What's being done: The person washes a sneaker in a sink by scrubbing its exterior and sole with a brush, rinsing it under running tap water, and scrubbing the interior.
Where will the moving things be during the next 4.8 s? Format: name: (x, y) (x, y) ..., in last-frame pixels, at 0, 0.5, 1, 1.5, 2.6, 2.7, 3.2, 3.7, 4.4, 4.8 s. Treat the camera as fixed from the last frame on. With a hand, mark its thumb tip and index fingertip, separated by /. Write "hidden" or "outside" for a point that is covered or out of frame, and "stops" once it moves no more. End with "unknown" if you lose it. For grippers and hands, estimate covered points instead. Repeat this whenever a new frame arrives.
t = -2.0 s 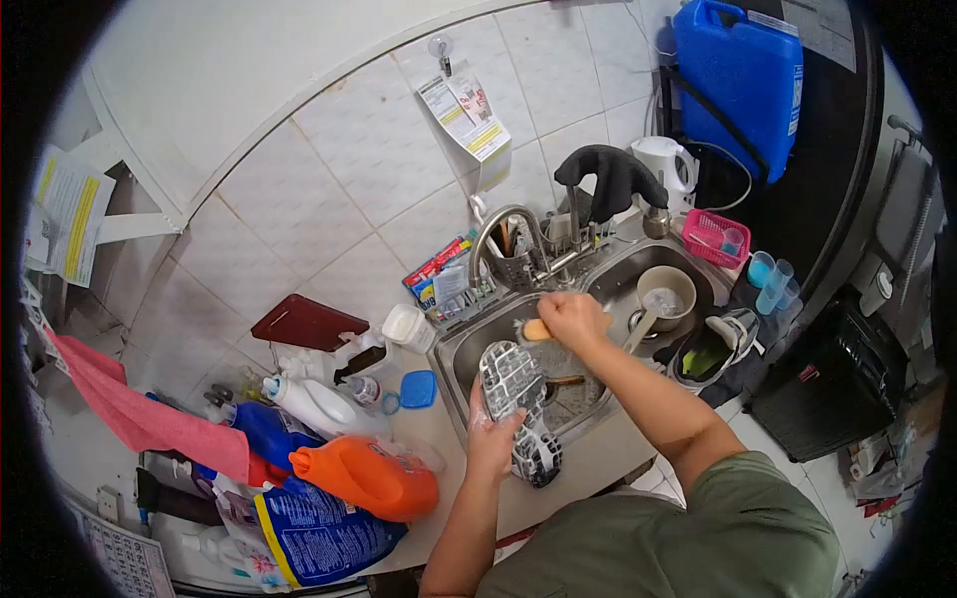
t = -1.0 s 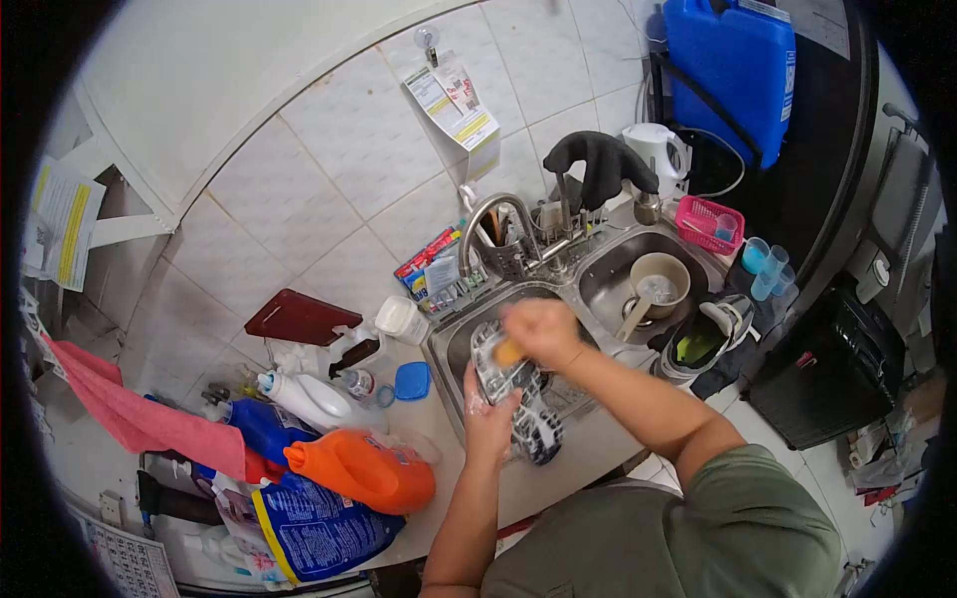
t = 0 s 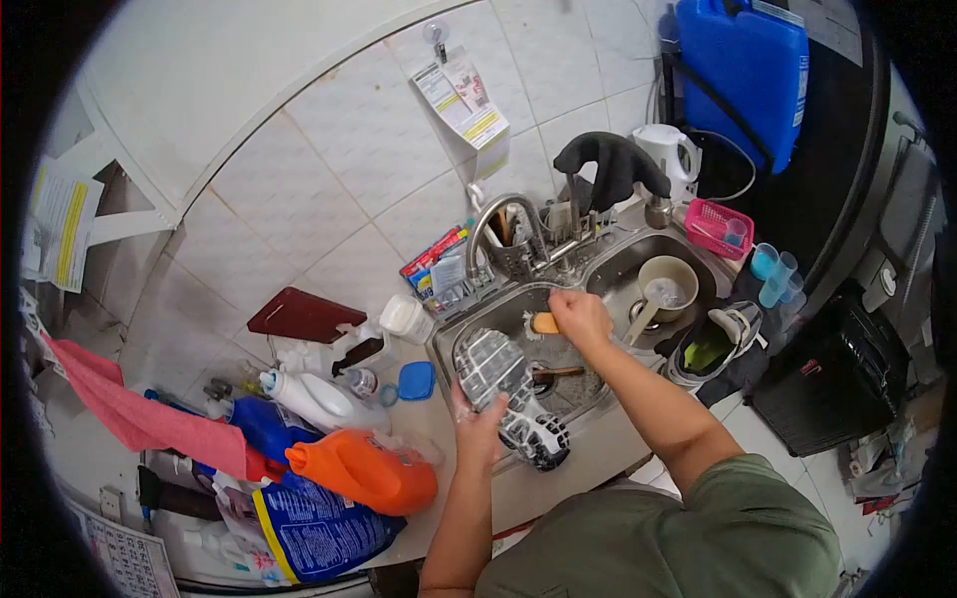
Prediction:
gray and white sneaker: (510, 398) (534, 410) (546, 420) (514, 390) (495, 390) stops
wooden scrub brush with white bristles: (549, 323) (521, 369) (555, 355) (550, 364) (513, 396) (523, 358) (506, 403) (513, 366) (522, 405) (521, 412)
left hand: (512, 400)/(473, 367) (519, 408)/(505, 374) (551, 398)/(521, 391) (503, 402)/(499, 376) (479, 376)/(475, 367) (479, 376)/(475, 365) (474, 369)/(478, 361) (476, 373)/(481, 365) (476, 374)/(473, 365) (478, 376)/(473, 367)
right hand: (544, 295)/(548, 306) (512, 344)/(523, 355) (573, 340)/(560, 354) (557, 333)/(545, 357) (498, 367)/(508, 372) (502, 359)/(510, 362) (492, 356)/(509, 361) (494, 361)/(509, 360) (510, 378)/(525, 382) (508, 383)/(516, 382)

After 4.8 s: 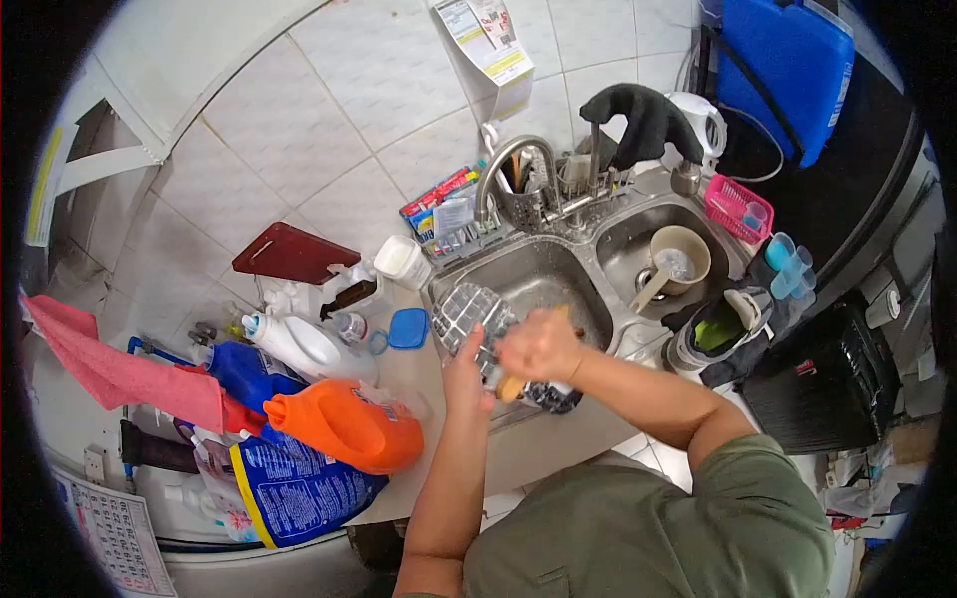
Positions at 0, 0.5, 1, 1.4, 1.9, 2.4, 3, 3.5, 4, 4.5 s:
gray and white sneaker: (495, 347) (492, 344) (497, 347) (497, 349) (494, 357) (490, 374) (493, 339) (479, 325) (480, 317) (475, 314)
wooden scrub brush with white bristles: (522, 374) (518, 385) (532, 359) (525, 364) (578, 296) (553, 335) (534, 327) (516, 319) (514, 296) (514, 282)
left hand: (478, 330)/(472, 319) (474, 329)/(471, 318) (474, 335)/(472, 327) (472, 334)/(468, 326) (477, 354)/(468, 343) (502, 389)/(498, 376) (499, 349)/(505, 349) (484, 337)/(486, 333) (470, 331)/(476, 326) (473, 326)/(479, 323)
right hand: (511, 341)/(519, 340) (518, 327)/(526, 331) (525, 329)/(535, 332) (513, 338)/(525, 342) (580, 272)/(588, 295) (551, 352)/(564, 320) (537, 356)/(548, 318) (520, 347)/(527, 315) (517, 330)/(523, 297) (516, 319)/(525, 285)

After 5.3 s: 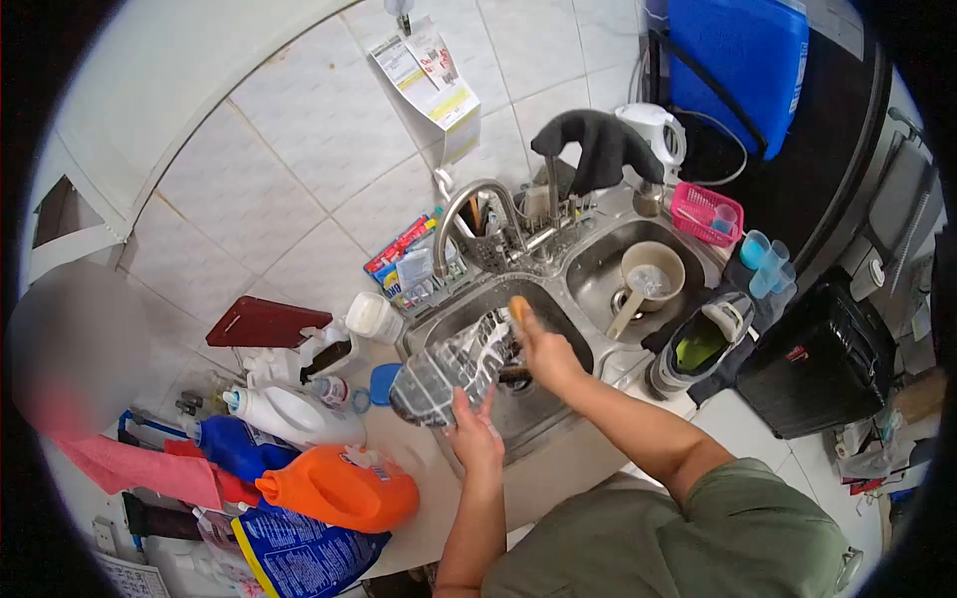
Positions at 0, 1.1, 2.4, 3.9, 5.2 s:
gray and white sneaker: (455, 369) (447, 386) (449, 354) (468, 402) (451, 420)
wooden scrub brush with white bristles: (520, 315) (495, 342) hidden (535, 354) (535, 354)
left hand: (451, 393)/(454, 383) (432, 412)/(439, 394) (400, 371)/(416, 361) (424, 383)/(429, 377) (417, 406)/(415, 393)
right hand: (517, 345)/(521, 314) (500, 377)/(493, 343) (504, 398)/(493, 348) (397, 336)/(388, 320) (493, 434)/(472, 428)

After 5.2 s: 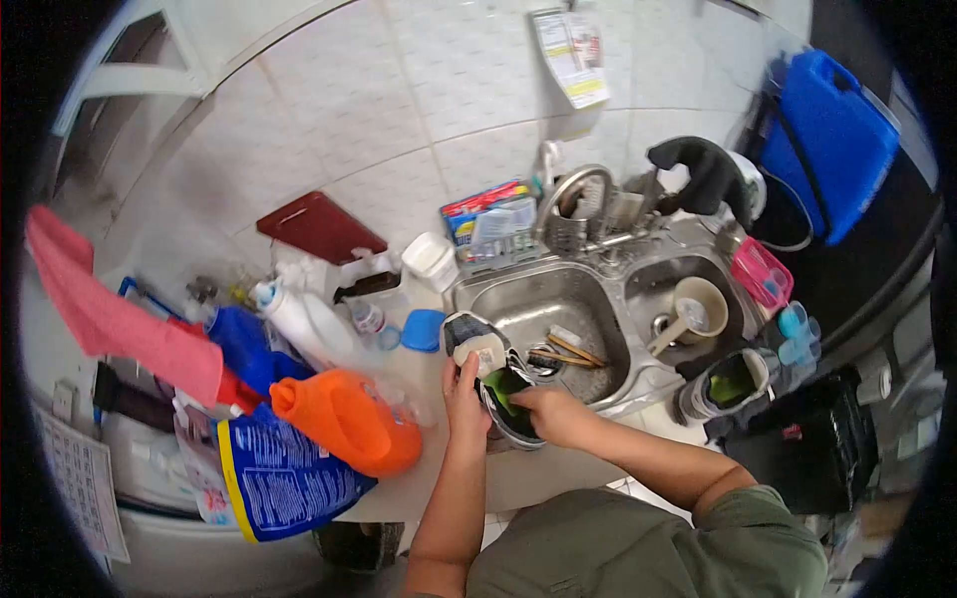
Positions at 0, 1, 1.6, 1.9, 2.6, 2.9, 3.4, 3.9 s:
gray and white sneaker: (495, 381) (515, 372) (505, 362) (500, 359) (501, 390) (501, 390) (492, 402) (524, 390)
white long-handled brush: (549, 163) (549, 163) (549, 163) (549, 163) (517, 159) (494, 212) (525, 326) (582, 414)
left hand: (466, 358)/(464, 345) (470, 340)/(504, 328) (460, 329)/(481, 318) (451, 327)/(483, 313) (456, 366)/(504, 356) (465, 369)/(505, 353) (444, 379)/(480, 362) (473, 374)/(504, 353)
right hand: (534, 407)/(513, 395) (542, 409)/(536, 406) (530, 376)/(527, 374) (542, 318)/(527, 318) (520, 181)/(527, 175) (508, 229)/(503, 217) (555, 349)/(546, 318) (620, 434)/(620, 408)

